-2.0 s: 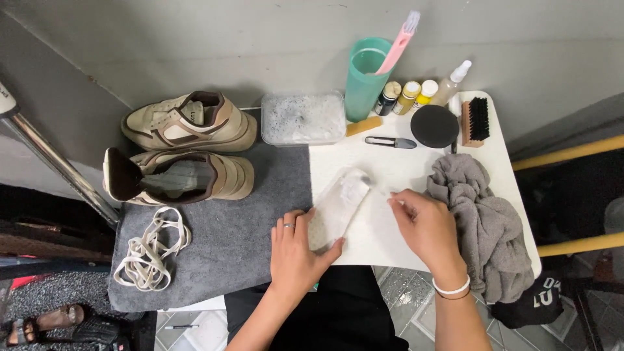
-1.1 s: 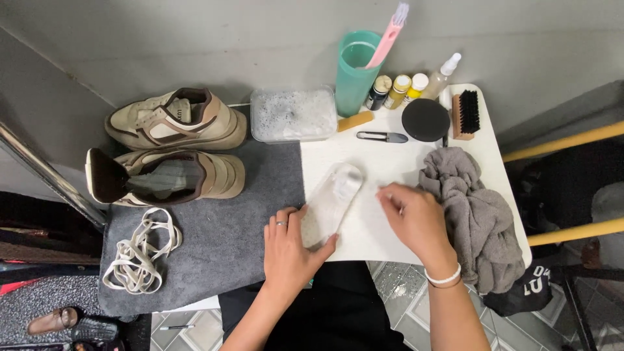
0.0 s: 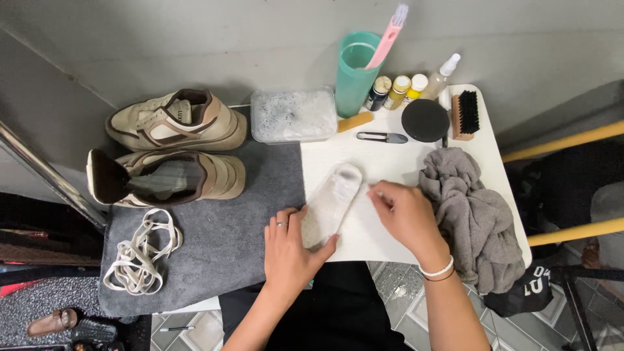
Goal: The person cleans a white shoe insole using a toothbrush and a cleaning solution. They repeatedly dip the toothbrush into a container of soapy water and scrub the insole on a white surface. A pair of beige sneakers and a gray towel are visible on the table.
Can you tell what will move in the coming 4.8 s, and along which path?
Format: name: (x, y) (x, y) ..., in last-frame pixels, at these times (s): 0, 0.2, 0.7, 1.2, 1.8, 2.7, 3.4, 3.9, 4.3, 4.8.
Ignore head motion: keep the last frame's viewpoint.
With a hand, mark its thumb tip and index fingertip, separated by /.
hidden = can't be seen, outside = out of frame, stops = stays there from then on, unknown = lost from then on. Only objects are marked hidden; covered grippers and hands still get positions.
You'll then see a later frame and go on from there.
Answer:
white toothbrush: (372, 189) (370, 186) (359, 196) (366, 192) (365, 202) (348, 158) (337, 163) (343, 165) (337, 154) (346, 157)
right hand: (372, 195)/(368, 197) (372, 194)/(365, 191) (362, 199)/(359, 203) (367, 196)/(368, 198) (365, 210)/(361, 212) (353, 168)/(346, 159) (341, 172)/(337, 158) (346, 177)/(343, 165) (343, 162)/(333, 156) (352, 170)/(350, 168)

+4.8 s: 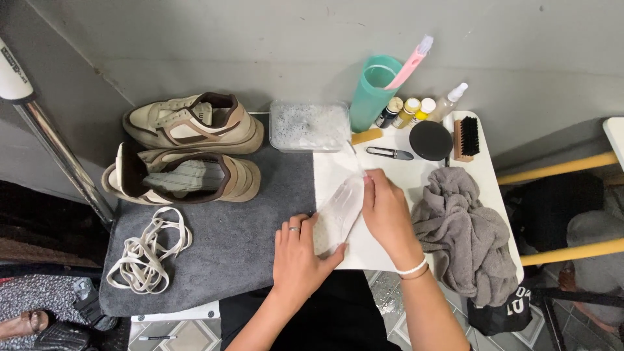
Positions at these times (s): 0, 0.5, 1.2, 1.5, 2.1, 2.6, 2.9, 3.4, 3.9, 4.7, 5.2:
white toothbrush: (362, 169) (336, 126) (369, 176) (380, 207) (380, 202) (377, 204) (375, 211) (381, 205) (386, 202) (390, 197) (380, 200)
right hand: (367, 181)/(365, 179) (346, 133)/(346, 145) (374, 184)/(367, 176) (387, 220)/(377, 206) (387, 215)/(381, 207) (385, 215)/(378, 209) (382, 222)/(375, 215) (388, 215)/(382, 205) (391, 212)/(385, 203) (396, 207)/(387, 197) (386, 209)/(376, 201)

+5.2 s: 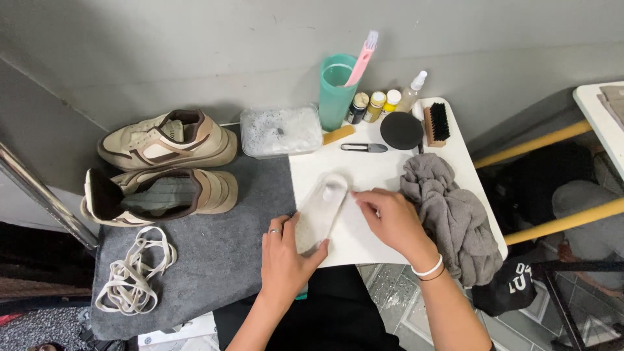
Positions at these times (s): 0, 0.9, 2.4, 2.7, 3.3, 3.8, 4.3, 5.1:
white toothbrush: (355, 196) (357, 193) (354, 191) (349, 204) (346, 202) (349, 201) (347, 215) (360, 209)
right hand: (361, 203)/(352, 197) (364, 203)/(353, 193) (361, 199)/(352, 195) (352, 210)/(345, 217) (348, 211)/(343, 214) (353, 207)/(347, 211) (355, 223)/(348, 226) (366, 215)/(359, 220)

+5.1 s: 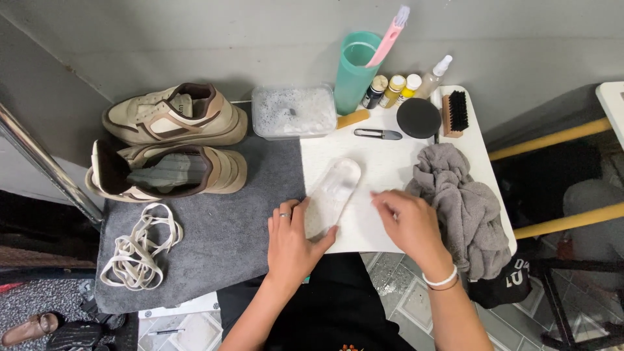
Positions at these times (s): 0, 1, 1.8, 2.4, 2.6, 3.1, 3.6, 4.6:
white toothbrush: (373, 196) (378, 178) (367, 173) (374, 175) (378, 175) (373, 188) (377, 179) (372, 172)
right hand: (379, 203)/(372, 207) (385, 186)/(375, 188) (371, 180)/(366, 185) (377, 181)/(373, 187) (384, 183)/(377, 187) (379, 194)/(371, 200) (382, 186)/(373, 187) (377, 180)/(371, 183)

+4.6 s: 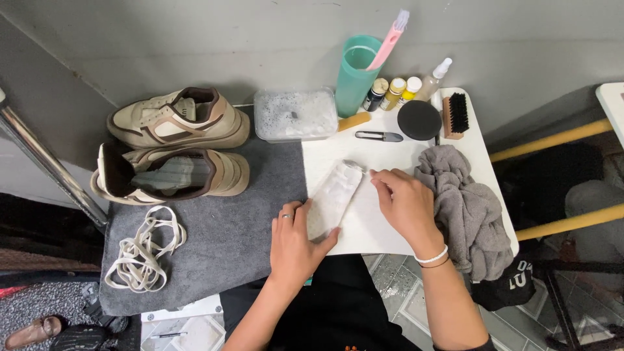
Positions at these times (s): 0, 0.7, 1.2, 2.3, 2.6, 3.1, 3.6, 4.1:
white toothbrush: (373, 174) (362, 186) (361, 193) (361, 212) (371, 188) (357, 203) (357, 204) (345, 146)
right hand: (378, 182)/(373, 185) (366, 191)/(359, 197) (368, 202)/(361, 205) (368, 221)/(358, 221) (377, 198)/(366, 195) (362, 210)/(354, 216) (356, 207)/(345, 211) (351, 153)/(344, 139)

